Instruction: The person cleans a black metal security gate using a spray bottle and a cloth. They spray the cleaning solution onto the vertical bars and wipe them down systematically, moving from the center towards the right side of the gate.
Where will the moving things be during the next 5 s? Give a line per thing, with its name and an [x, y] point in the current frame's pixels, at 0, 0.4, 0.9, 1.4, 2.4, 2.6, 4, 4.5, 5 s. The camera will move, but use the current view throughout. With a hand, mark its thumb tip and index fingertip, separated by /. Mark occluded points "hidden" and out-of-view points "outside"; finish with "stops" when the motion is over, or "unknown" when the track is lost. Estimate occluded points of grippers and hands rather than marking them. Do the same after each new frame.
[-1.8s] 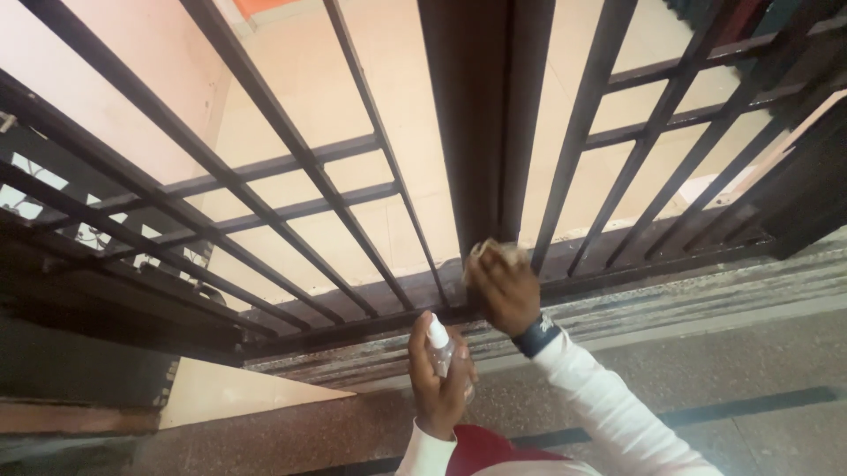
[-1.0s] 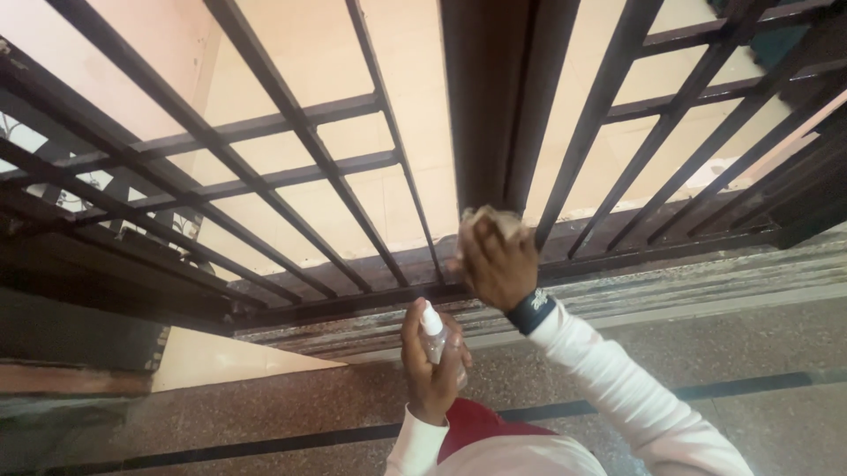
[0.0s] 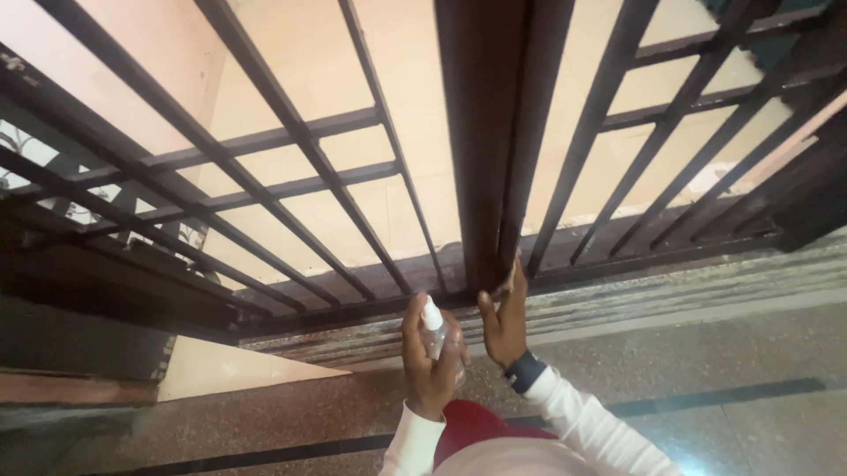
small clear spray bottle with white nozzle: [435, 333] [444, 329] [439, 332] [406, 335] [440, 325] [441, 328] [441, 344] [438, 342] [455, 342]
small beige cleaning cloth: [511, 275] [534, 172] [510, 220] [466, 253] [542, 161] [528, 200] [539, 264] [539, 260] [542, 256]
left hand: [453, 335]/[425, 296] [462, 332]/[434, 292] [457, 334]/[430, 292] [426, 334]/[396, 300] [460, 332]/[435, 290] [462, 334]/[434, 292] [462, 349]/[435, 307] [460, 346]/[434, 304] [474, 347]/[454, 303]
right hand: [482, 290]/[516, 252] [501, 232]/[555, 146] [458, 263]/[486, 228] [442, 294]/[455, 271] [525, 236]/[576, 143] [493, 235]/[535, 175] [542, 287]/[528, 255] [538, 300]/[528, 252] [541, 293]/[529, 248]

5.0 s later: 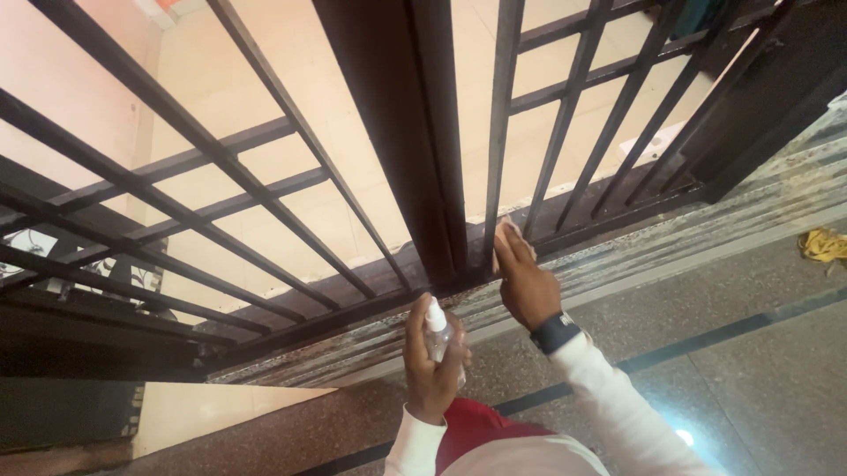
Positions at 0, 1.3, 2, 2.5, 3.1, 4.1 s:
small clear spray bottle with white nozzle: [439, 335] [443, 329] [460, 324] [453, 331] [482, 317] [505, 300]
small beige cleaning cloth: [511, 239] [542, 245] [543, 220] [526, 267] [626, 208] [575, 226]
left hand: [459, 336]/[433, 296] [464, 331]/[439, 290] [481, 326]/[459, 285] [473, 332]/[449, 291] [502, 321]/[479, 279] [527, 301]/[500, 263]
right hand: [516, 274]/[497, 233] [552, 256]/[538, 235] [536, 249]/[522, 218] [491, 287]/[511, 256] [607, 246]/[611, 233] [569, 265]/[565, 257]

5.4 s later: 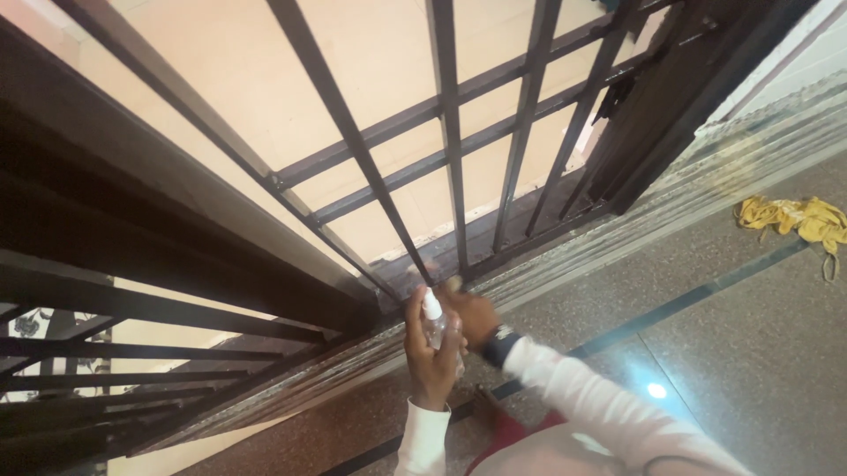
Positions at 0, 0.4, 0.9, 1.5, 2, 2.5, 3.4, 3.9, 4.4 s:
small clear spray bottle with white nozzle: [434, 325] [441, 323] [465, 308] [474, 309] [471, 310] [473, 312] [482, 317] stops
small beige cleaning cloth: [434, 280] [557, 209] [429, 298] [493, 225] [486, 225] [487, 227] [517, 217] [519, 215] [524, 214]
left hand: [455, 323]/[424, 288] [461, 322]/[432, 284] [485, 307]/[455, 272] [494, 309]/[463, 273] [491, 310]/[460, 275] [493, 311]/[459, 276] [501, 316]/[471, 280] [504, 317]/[473, 282] [509, 315]/[478, 281]
right hand: [444, 315]/[436, 299] [541, 245]/[551, 219] [457, 315]/[442, 287] [495, 253]/[482, 218] [489, 253]/[474, 218] [484, 256]/[473, 221] [520, 247]/[502, 212] [517, 240]/[505, 212] [521, 235]/[509, 208]

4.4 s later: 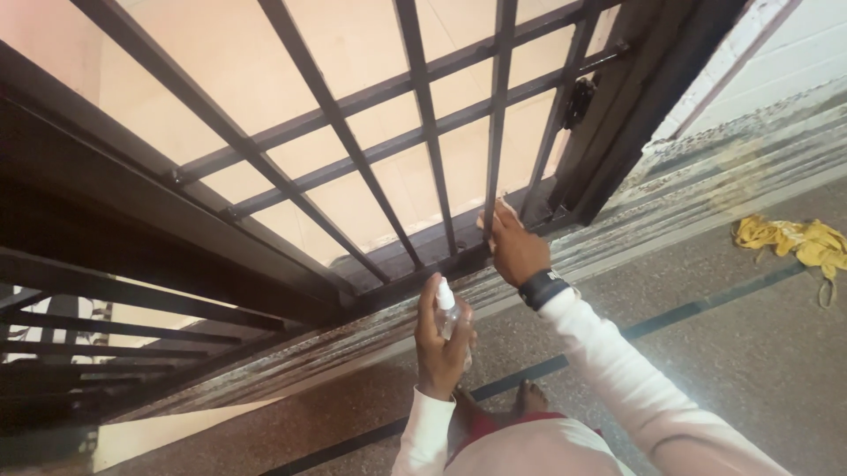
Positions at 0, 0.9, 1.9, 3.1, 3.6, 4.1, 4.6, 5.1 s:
small clear spray bottle with white nozzle: [447, 313] [448, 315] [461, 296] [439, 293] [460, 294] [478, 300] [441, 302] [431, 310]
small beige cleaning cloth: [496, 216] [532, 165] [546, 148] [543, 122] [536, 225] [514, 173] [500, 225] [501, 190]
left hand: [467, 314]/[441, 278] [470, 315]/[441, 276] [481, 294]/[456, 258] [460, 297]/[433, 259] [478, 296]/[448, 259] [498, 301]/[466, 266] [462, 301]/[430, 267] [451, 307]/[420, 272]
right hand: [492, 236]/[482, 209] [514, 172]/[541, 133] [553, 131]/[543, 136] [561, 115]/[550, 119] [546, 227]/[546, 211] [536, 160]/[509, 159] [506, 217]/[505, 215] [506, 179]/[505, 178]

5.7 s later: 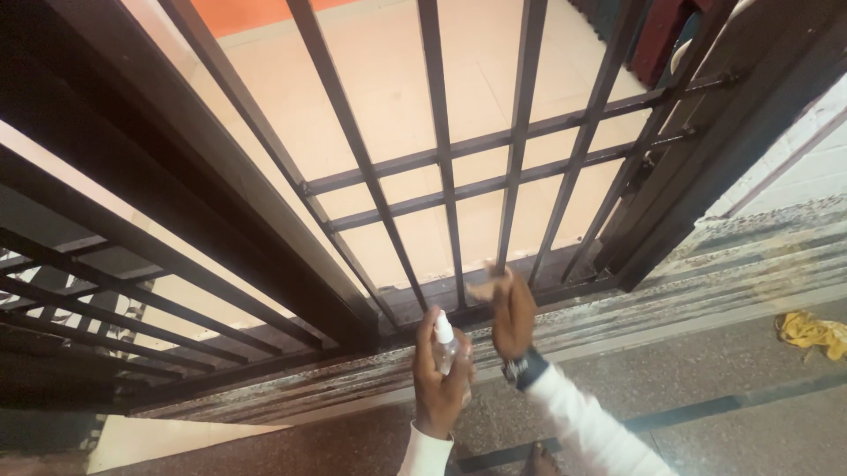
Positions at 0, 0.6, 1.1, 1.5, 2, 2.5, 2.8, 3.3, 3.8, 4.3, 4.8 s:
small clear spray bottle with white nozzle: [446, 348] [440, 347] [439, 344] [413, 352] [418, 378] [417, 372] [415, 386] [410, 383] [382, 394] [334, 400] [340, 400]
small beige cleaning cloth: [486, 287] [487, 287] [491, 226] [486, 279] [496, 253] [455, 284] [440, 238] [439, 267] [444, 300] [405, 284] [408, 302]
left hand: [466, 348]/[440, 309] [459, 345]/[434, 306] [462, 350]/[430, 306] [433, 340]/[401, 309] [437, 369]/[403, 335] [438, 369]/[398, 331] [436, 379]/[395, 339] [431, 381]/[397, 338] [413, 389]/[368, 353] [366, 394]/[314, 361] [370, 396]/[327, 358]
right hand: [505, 281]/[497, 266] [493, 278]/[496, 276] [506, 215]/[494, 213] [494, 273]/[492, 272] [508, 246]/[499, 244] [471, 278]/[466, 259] [459, 225]/[449, 226] [444, 254]/[446, 252] [442, 295]/[444, 296] [420, 288]/[414, 262] [413, 296]/[418, 296]

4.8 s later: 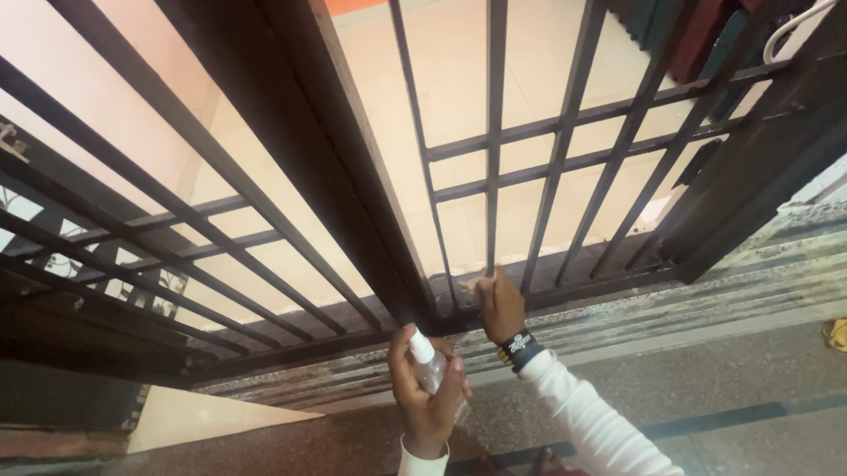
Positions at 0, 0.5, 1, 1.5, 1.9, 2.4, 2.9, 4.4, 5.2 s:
small clear spray bottle with white nozzle: [429, 366] [457, 360] [440, 370] [387, 386] [368, 389] [381, 387] [393, 376] [413, 389] [410, 392]
small beige cleaning cloth: [476, 282] [472, 239] [514, 312] [430, 232] [443, 290] [435, 248] [424, 218] [470, 294] [467, 298]
left hand: [456, 364]/[416, 326] [483, 356]/[436, 323] [466, 357]/[421, 331] [417, 381]/[367, 343] [397, 388]/[348, 347] [410, 383]/[365, 340] [422, 377]/[379, 335] [438, 390]/[403, 347] [437, 390]/[401, 348]
right hand: [484, 275]/[484, 277] [489, 226]/[476, 226] [521, 317]/[518, 299] [444, 239]/[455, 209] [446, 294]/[441, 278] [436, 248]/[438, 229] [421, 224]/[430, 204] [476, 325]/[457, 283] [473, 321]/[448, 288]

